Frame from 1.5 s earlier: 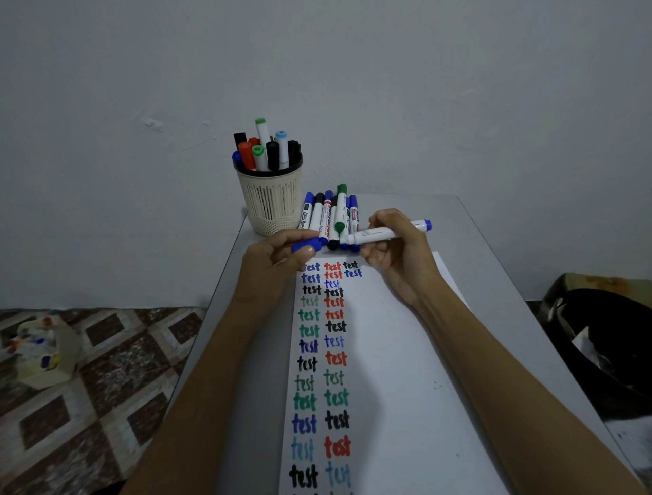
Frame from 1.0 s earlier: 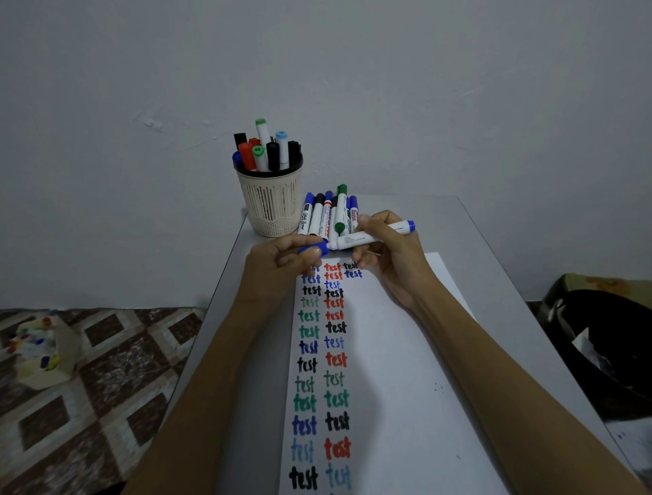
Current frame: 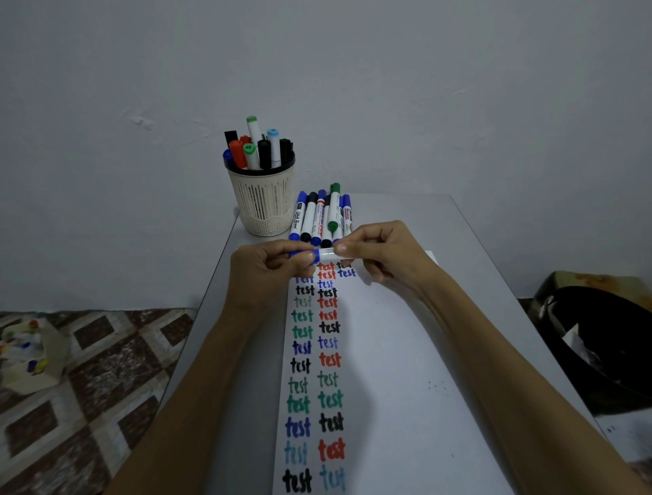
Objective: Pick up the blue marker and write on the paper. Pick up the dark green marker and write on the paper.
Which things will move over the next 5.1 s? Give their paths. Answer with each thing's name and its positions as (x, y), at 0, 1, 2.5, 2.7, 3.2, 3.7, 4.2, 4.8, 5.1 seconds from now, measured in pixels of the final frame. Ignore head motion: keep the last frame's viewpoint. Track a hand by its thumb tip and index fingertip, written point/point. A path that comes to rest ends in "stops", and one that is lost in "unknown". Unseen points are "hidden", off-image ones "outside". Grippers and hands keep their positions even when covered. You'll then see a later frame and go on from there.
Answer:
blue marker: (334, 254) (322, 107) (277, 151) stops
dark green marker: (334, 207) (334, 207) (355, 211) (338, 238) (346, 229) (348, 233) (385, 239) (374, 246) (376, 245)
left hand: (308, 254)/(308, 238) (301, 266)/(300, 241) (315, 252)/(295, 209) (321, 253)/(321, 231) (333, 245)/(339, 234) (338, 248)/(338, 234) (306, 267)/(317, 249) (306, 269)/(316, 257) (305, 269)/(317, 257)
right hand: (339, 249)/(336, 248) (326, 115)/(351, 53) (370, 192)/(366, 197) (328, 230)/(336, 225) (328, 226)/(341, 215) (332, 232)/(350, 222) (340, 237)/(358, 239) (338, 260)/(354, 255) (342, 257)/(356, 253)

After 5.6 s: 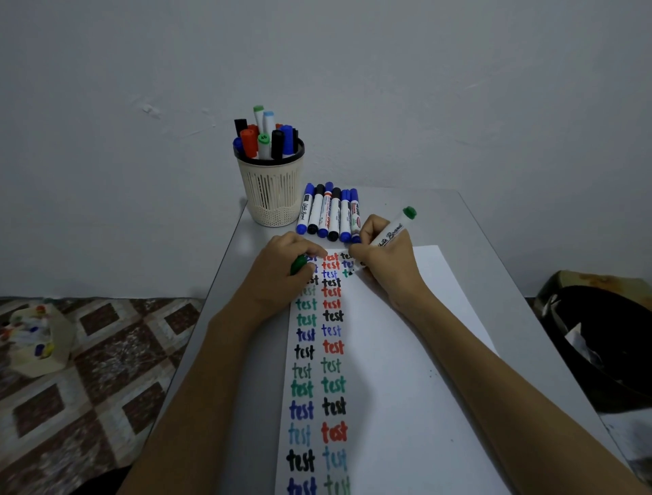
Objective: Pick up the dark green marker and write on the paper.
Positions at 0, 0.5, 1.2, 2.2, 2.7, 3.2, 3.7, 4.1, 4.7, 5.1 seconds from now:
dark green marker: (384, 239) (390, 237) (393, 235) (393, 221) (363, 226) (346, 237) (339, 245) (340, 208) (293, 119) (291, 148)
left hand: (314, 261)/(325, 249) (314, 261)/(325, 250) (314, 262)/(324, 248) (311, 235)/(318, 225) (313, 231)/(320, 219) (312, 234)/(310, 222) (310, 238)/(309, 224) (304, 253)/(299, 231) (303, 254)/(301, 242) (302, 253)/(300, 240)
right hand: (349, 252)/(364, 247) (352, 248)/(370, 245) (358, 244)/(374, 243) (383, 222)/(392, 217) (364, 228)/(376, 217) (349, 237)/(343, 227) (340, 249)/(338, 241) (339, 218)/(335, 203) (288, 122)/(294, 88) (351, 185)/(348, 174)

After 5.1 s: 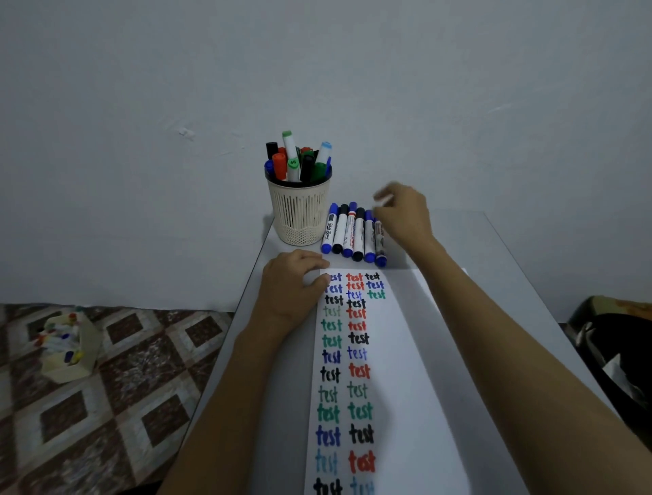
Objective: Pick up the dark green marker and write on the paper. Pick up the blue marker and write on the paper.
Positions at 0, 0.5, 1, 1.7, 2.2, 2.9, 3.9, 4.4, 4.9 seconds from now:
blue marker with multicolored label: (379, 240) (395, 230) (385, 266) (453, 256) (441, 271) (431, 271) (434, 270) (440, 269) (454, 266)
left hand: (327, 272)/(325, 259) (327, 270)/(325, 256) (361, 268)/(351, 246) (373, 267)/(370, 262) (326, 283)/(341, 251) (325, 284)/(341, 256) (326, 284)/(343, 259) (327, 284)/(342, 259) (326, 279)/(335, 257)
right hand: (376, 206)/(373, 195) (384, 216)/(396, 218) (369, 249)/(374, 241) (383, 242)/(399, 246) (380, 277)/(402, 273) (380, 276)/(398, 276) (391, 276)/(407, 274) (398, 272)/(413, 272) (403, 254)/(424, 262)

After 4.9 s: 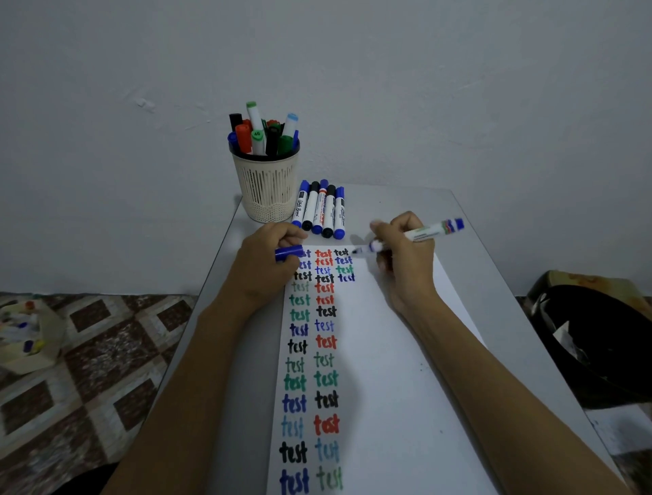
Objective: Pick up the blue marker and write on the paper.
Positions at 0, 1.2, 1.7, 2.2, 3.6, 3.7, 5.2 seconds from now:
blue marker with multicolored label: (413, 236) (353, 248) (343, 253) (348, 234) (276, 141) stops
blue whiteboard marker: (339, 212) (339, 212) (339, 212) (339, 212) (339, 212) (339, 212) (377, 230)
left hand: (295, 255)/(304, 233) (315, 250)/(320, 241) (316, 248)/(320, 234) (315, 237)/(313, 214) (301, 245)/(302, 228) (302, 248)/(303, 230) (357, 244)/(353, 234)
right hand: (370, 229)/(390, 236) (351, 250)/(352, 245) (347, 248)/(348, 251) (353, 238)/(349, 228) (294, 123)/(286, 110) (329, 156)/(325, 143) (342, 224)/(363, 237)

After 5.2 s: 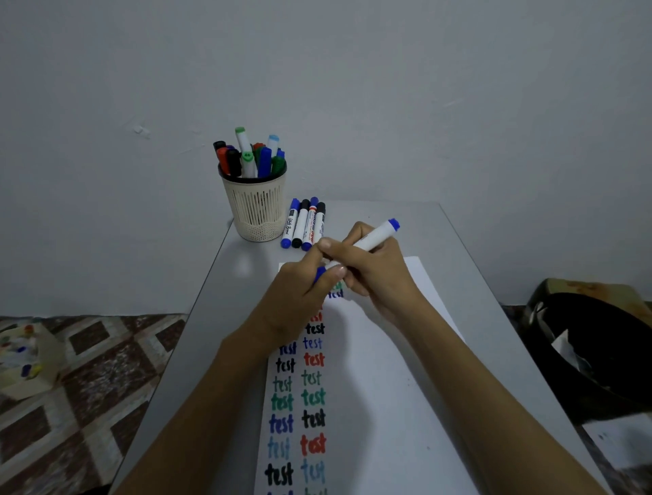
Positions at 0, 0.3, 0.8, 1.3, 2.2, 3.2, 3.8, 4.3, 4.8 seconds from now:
blue whiteboard marker: (360, 246) (369, 250) (387, 247) (367, 264) (366, 264) (374, 264) (369, 264) (374, 256) (351, 261)
left hand: (341, 261)/(339, 250) (354, 263)/(355, 255) (313, 281)/(327, 266) (314, 286)/(322, 274) (313, 283)/(321, 271) (313, 284)/(322, 271) (313, 283)/(322, 269) (304, 276)/(305, 259) (316, 274)/(321, 258)
right hand: (325, 241)/(346, 253) (340, 240)/(361, 252) (351, 247)/(362, 245) (329, 279)/(348, 274) (329, 285)/(347, 279) (337, 278)/(355, 275) (338, 278)/(354, 273) (369, 232)/(379, 251) (347, 244)/(363, 255)

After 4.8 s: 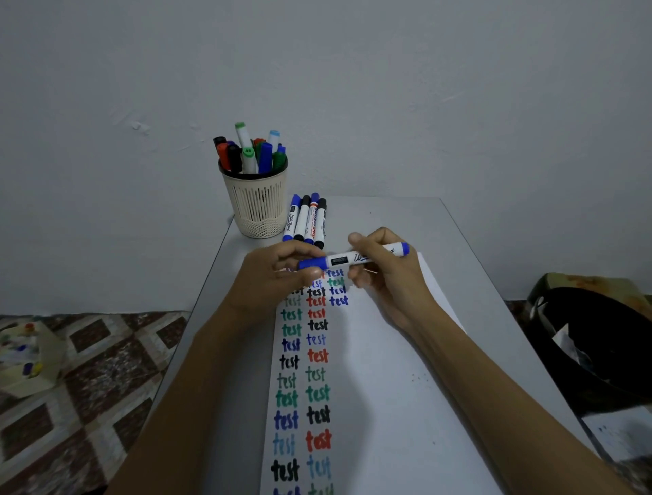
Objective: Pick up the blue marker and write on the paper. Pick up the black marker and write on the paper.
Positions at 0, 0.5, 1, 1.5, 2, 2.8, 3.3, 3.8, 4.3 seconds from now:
blue whiteboard marker: (354, 257) (337, 267) (331, 267) (348, 175) (252, 152) (248, 164) stops
black whiteboard marker: (320, 223) (320, 223) (320, 223) (320, 223) (320, 223) (332, 224) (336, 241) (363, 248) (368, 257)
left hand: (320, 270)/(323, 254) (305, 265)/(312, 252) (305, 265)/(312, 248) (300, 273)/(301, 252) (299, 276)/(301, 261) (299, 271)/(301, 256) (326, 260)/(321, 232) (348, 260)/(360, 250) (355, 269)/(358, 266)
right hand: (350, 240)/(366, 251) (329, 273)/(326, 265) (326, 267)/(321, 272) (345, 180)/(354, 154) (259, 155)/(255, 120) (320, 232)/(327, 218) (364, 206)/(352, 227) (340, 235)/(363, 252) (348, 239)/(375, 252)

